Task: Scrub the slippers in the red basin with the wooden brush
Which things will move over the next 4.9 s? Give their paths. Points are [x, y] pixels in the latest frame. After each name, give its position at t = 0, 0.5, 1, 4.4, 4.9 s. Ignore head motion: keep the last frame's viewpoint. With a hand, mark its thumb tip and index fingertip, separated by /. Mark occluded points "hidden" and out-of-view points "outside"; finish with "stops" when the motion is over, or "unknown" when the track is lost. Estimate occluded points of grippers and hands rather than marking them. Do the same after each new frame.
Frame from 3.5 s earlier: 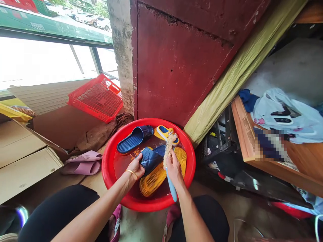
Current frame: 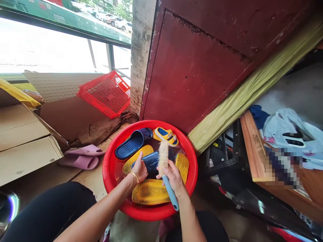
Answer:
wooden scrub brush with blue handle: [166, 169] [157, 167] [163, 161] [184, 159] [191, 167]
navy blue slipper: [153, 163] hidden hidden [160, 152] [164, 151]
right hand: [162, 168]/[161, 161] [157, 173]/[158, 170] [159, 171]/[160, 172] [185, 161]/[184, 156] [186, 162]/[190, 157]

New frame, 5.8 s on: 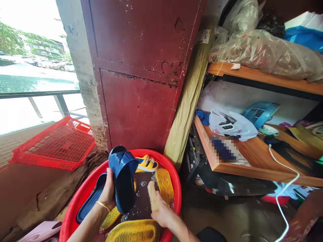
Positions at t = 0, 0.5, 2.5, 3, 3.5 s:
wooden scrub brush with blue handle: [153, 198] [140, 200] [146, 208] [155, 183] [157, 179]
navy blue slipper: [124, 178] [128, 182] [121, 169] [132, 187] [138, 201]
left hand: [115, 169]/[131, 169] [123, 172]/[138, 177] [117, 169]/[126, 171] [129, 175]/[141, 186] [143, 187]/[145, 200]
right hand: [154, 214]/[156, 192] [147, 203]/[145, 187] [148, 216]/[143, 203] [157, 194]/[160, 175] [156, 190]/[155, 177]

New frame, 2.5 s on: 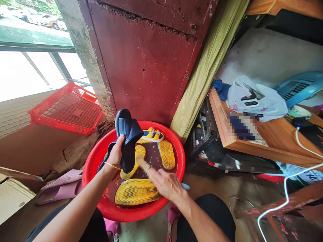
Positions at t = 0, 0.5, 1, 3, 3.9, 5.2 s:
wooden scrub brush with blue handle: [151, 172] [161, 153] [163, 150] [164, 152] [168, 150] [155, 171]
navy blue slipper: [128, 138] [139, 154] [144, 166] [129, 154] [141, 146] [134, 130]
navy blue slipper: [107, 156] [107, 156] [107, 156] [120, 150] [132, 141] [117, 122]
left hand: [123, 137]/[132, 140] [136, 143]/[147, 154] [149, 156]/[151, 166] [128, 154]/[120, 151] [138, 147]/[132, 144] [131, 141]/[115, 127]
right hand: [153, 179]/[149, 169] [163, 163]/[166, 147] [162, 159]/[161, 148] [166, 158]/[167, 147] [164, 156]/[171, 146] [154, 178]/[157, 174]

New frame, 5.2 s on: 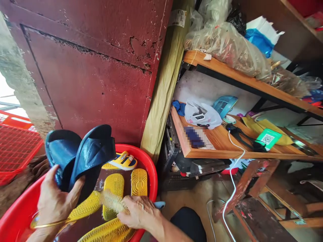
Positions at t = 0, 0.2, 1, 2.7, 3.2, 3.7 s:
wooden scrub brush with blue handle: [121, 205] [126, 200] [122, 192] [121, 201] [142, 182] [135, 184]
navy blue slipper: [91, 161] [98, 159] [93, 174] [86, 169] [113, 196] [111, 196]
navy blue slipper: [63, 156] [71, 155] [62, 182] [88, 189] [73, 202] [73, 202]
left hand: [86, 176]/[59, 163] [86, 175]/[61, 161] [86, 178]/[78, 172] [93, 193]/[70, 177] [116, 211]/[104, 196] [111, 205]/[106, 190]
right hand: [121, 215]/[125, 208] [125, 217]/[129, 210] [125, 205]/[124, 184] [122, 206]/[120, 201] [139, 185]/[143, 174] [133, 193]/[137, 176]

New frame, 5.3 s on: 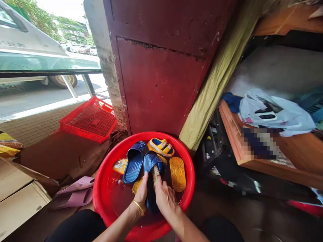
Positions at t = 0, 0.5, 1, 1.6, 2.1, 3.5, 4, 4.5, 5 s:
wooden scrub brush with blue handle: [156, 177] [151, 184] [163, 176] [168, 174] [167, 187] [161, 185] [167, 180] [159, 191] [160, 178]
navy blue slipper: [152, 175] hidden hidden [159, 178] [147, 159] hidden [153, 186] [149, 181] [151, 183]
right hand: [159, 188]/[156, 181] [155, 198]/[152, 188] [161, 176]/[160, 171] [165, 176]/[164, 169] [167, 198]/[164, 193] [160, 196]/[161, 192] [163, 186]/[164, 182] [164, 196]/[165, 197] [163, 186]/[165, 174]

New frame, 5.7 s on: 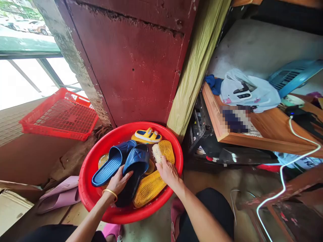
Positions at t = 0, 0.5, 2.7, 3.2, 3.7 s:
wooden scrub brush with blue handle: [159, 158] [151, 163] [154, 171] stops
navy blue slipper: [133, 172] hidden [143, 171] [137, 171] [138, 171]
right hand: [159, 165]/[162, 156] [152, 171]/[150, 161] unknown

